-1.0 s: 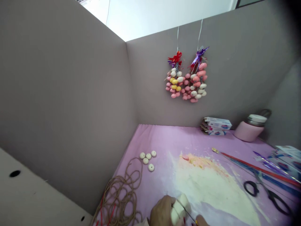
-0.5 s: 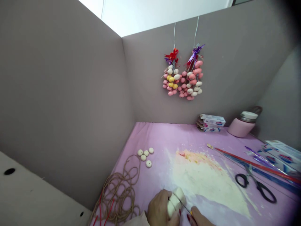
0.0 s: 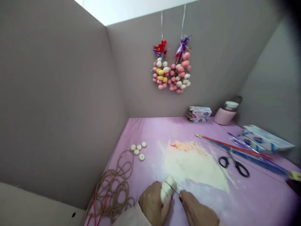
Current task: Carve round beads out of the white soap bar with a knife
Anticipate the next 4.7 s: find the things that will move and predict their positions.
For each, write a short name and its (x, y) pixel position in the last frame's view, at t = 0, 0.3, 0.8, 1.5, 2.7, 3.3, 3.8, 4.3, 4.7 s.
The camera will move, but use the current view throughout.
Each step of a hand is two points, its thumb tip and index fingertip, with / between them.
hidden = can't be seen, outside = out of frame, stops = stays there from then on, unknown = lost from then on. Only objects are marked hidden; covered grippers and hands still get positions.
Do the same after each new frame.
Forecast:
small yellow-handled knife: hidden (178, 196) (178, 198) (180, 193) (181, 196) (178, 195) (184, 198) (179, 196) (178, 195)

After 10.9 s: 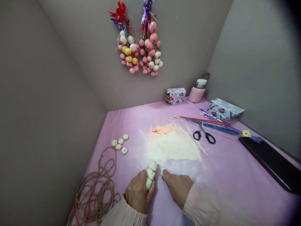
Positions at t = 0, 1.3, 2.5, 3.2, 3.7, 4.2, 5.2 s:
left hand: (151, 180)/(149, 182) (150, 178)/(147, 176) (152, 179)/(148, 180) (147, 175)/(143, 177) (147, 176)/(144, 178) (149, 176)/(145, 178) (146, 173)/(143, 176)
right hand: (165, 178)/(165, 180) (170, 180)/(167, 181) (165, 176)/(167, 180) (166, 177)/(168, 180) (168, 180)/(170, 182) (167, 178)/(169, 180) (161, 171)/(163, 175)

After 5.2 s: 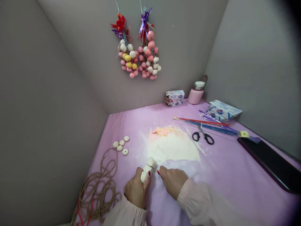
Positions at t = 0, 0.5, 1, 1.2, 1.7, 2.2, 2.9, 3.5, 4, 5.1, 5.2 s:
right hand: (160, 171)/(163, 175) (164, 173)/(167, 176) (160, 170)/(163, 175) (160, 171)/(163, 175) (168, 177)/(166, 178) (167, 174)/(163, 174) (169, 176)/(165, 176) (163, 172)/(162, 173) (168, 174)/(164, 175) (161, 171)/(162, 172) (161, 172)/(162, 173)

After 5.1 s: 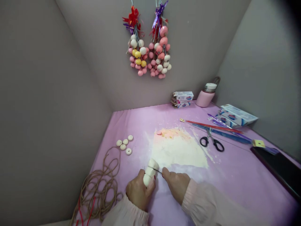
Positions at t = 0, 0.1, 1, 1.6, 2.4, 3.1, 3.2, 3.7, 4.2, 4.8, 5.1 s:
right hand: (165, 175)/(166, 176) (166, 176)/(166, 177) (164, 174)/(167, 176) (166, 176)/(166, 178) (165, 175)/(168, 177) (167, 178)/(166, 178) (170, 179)/(168, 179) (166, 176)/(168, 177) (167, 178)/(166, 179) (171, 179)/(171, 180) (164, 174)/(166, 176)

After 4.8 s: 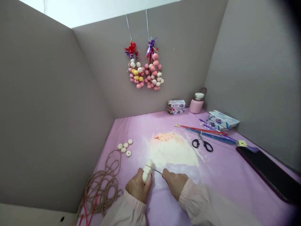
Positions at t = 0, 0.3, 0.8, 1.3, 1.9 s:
right hand: (165, 175)/(166, 177) (160, 172)/(162, 174) (165, 176)/(162, 176) (164, 174)/(166, 177) (163, 173)/(165, 175)

